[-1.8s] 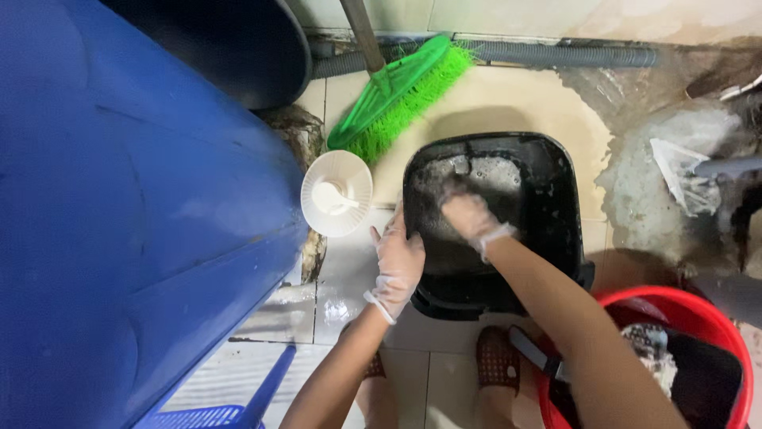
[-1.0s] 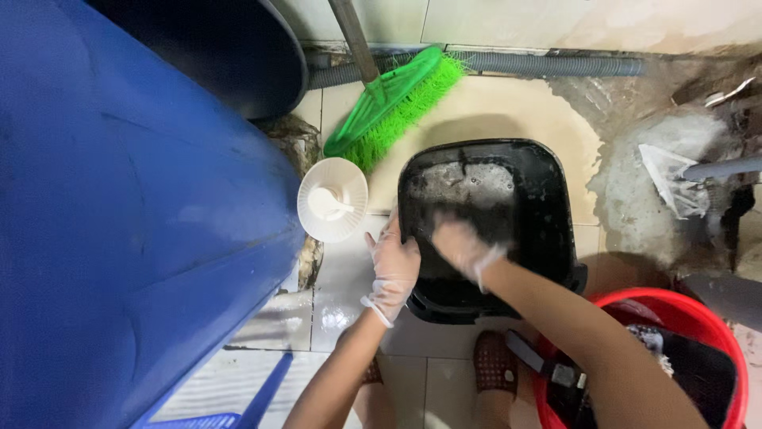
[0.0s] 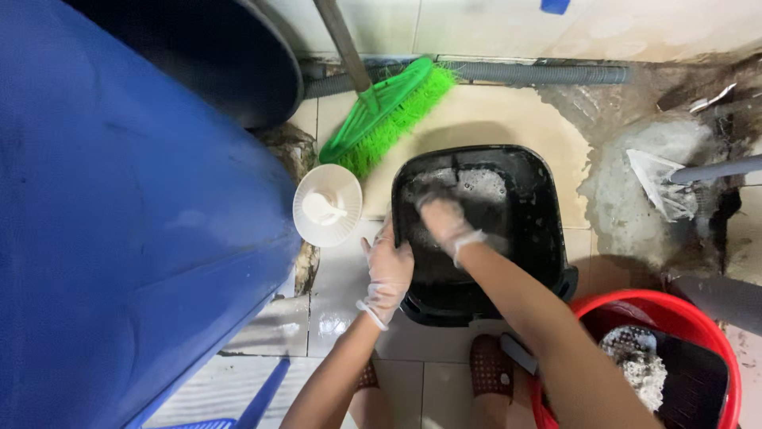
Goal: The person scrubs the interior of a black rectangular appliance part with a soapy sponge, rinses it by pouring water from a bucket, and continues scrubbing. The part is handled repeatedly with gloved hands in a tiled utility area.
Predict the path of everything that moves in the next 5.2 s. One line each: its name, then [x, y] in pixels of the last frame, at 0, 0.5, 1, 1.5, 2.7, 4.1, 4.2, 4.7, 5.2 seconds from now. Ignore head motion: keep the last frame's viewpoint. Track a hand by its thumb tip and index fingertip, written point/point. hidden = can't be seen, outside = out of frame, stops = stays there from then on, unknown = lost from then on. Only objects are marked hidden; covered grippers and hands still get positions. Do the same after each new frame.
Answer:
gray soapy scrubbing sponge: [431, 197] [460, 189] [423, 249] [491, 188] [422, 183] [512, 162] [461, 170] [479, 149] [396, 203]
left hand: [405, 244]/[395, 206] [405, 244]/[396, 212] [408, 246]/[397, 206] [408, 246]/[399, 208] [410, 243]/[398, 206] [410, 252]/[399, 215] [411, 253]/[398, 215] [410, 253]/[396, 214] [408, 248]/[397, 222]
right hand: [433, 214]/[429, 209] [444, 196]/[446, 201] [425, 251]/[417, 237] [480, 206]/[485, 197] [426, 191]/[427, 189] [500, 161]/[521, 158] [452, 177]/[465, 167] [473, 154]/[480, 145] [402, 209]/[400, 194]

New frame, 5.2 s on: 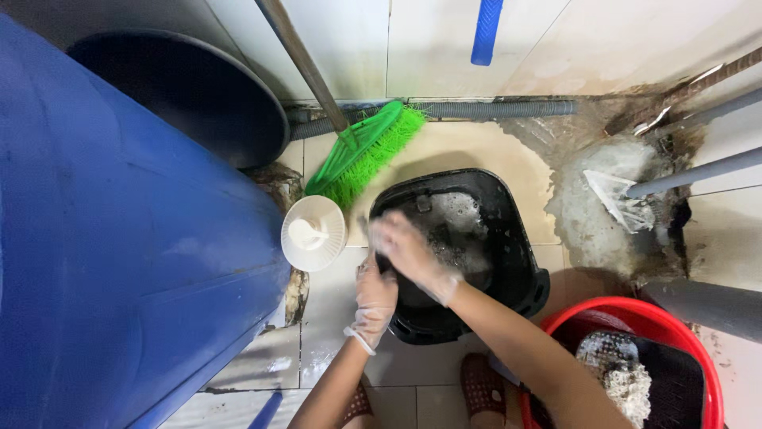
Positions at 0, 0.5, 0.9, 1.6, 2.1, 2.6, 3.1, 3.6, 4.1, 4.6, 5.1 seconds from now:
gray soapy scrubbing sponge: [374, 230] [451, 194] [401, 212] [457, 196] [397, 212] [396, 219] [398, 226] [386, 225] [380, 214] [382, 219] [388, 221]
left hand: [389, 273]/[377, 249] [391, 271]/[379, 240] [392, 272]/[377, 242] [392, 269]/[377, 237] [390, 269]/[379, 242] [390, 266]/[377, 238] [390, 264]/[375, 235] [385, 255]/[375, 235] [387, 274]/[377, 258] [395, 294]/[386, 272] [367, 262]/[363, 244]
right hand: [379, 236]/[377, 222] [458, 191]/[450, 185] [399, 192]/[393, 192] [446, 191]/[446, 189] [394, 221]/[394, 216] [399, 236]/[401, 236] [400, 247]/[399, 240] [390, 237]/[387, 222] [382, 228]/[376, 215] [380, 229]/[375, 217] [387, 233]/[385, 220]

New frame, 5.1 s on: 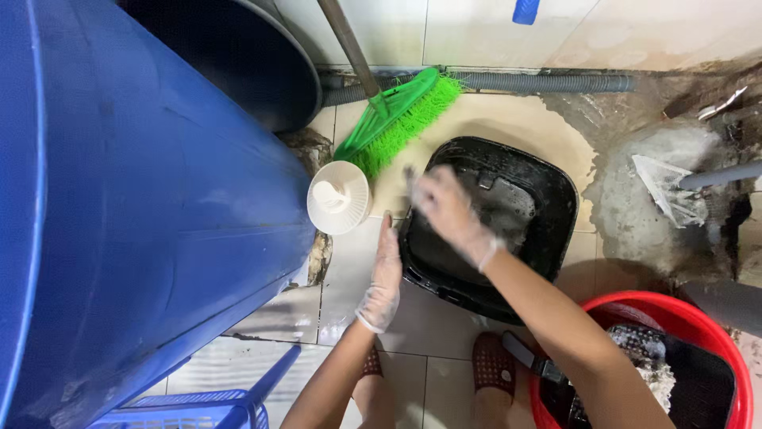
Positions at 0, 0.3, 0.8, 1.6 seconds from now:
gray soapy scrubbing sponge: [417, 187] [410, 245] [461, 271] [456, 233]
right hand: [415, 199]/[413, 185] [414, 254]/[407, 244] [450, 278]/[435, 268] [459, 244]/[453, 236]

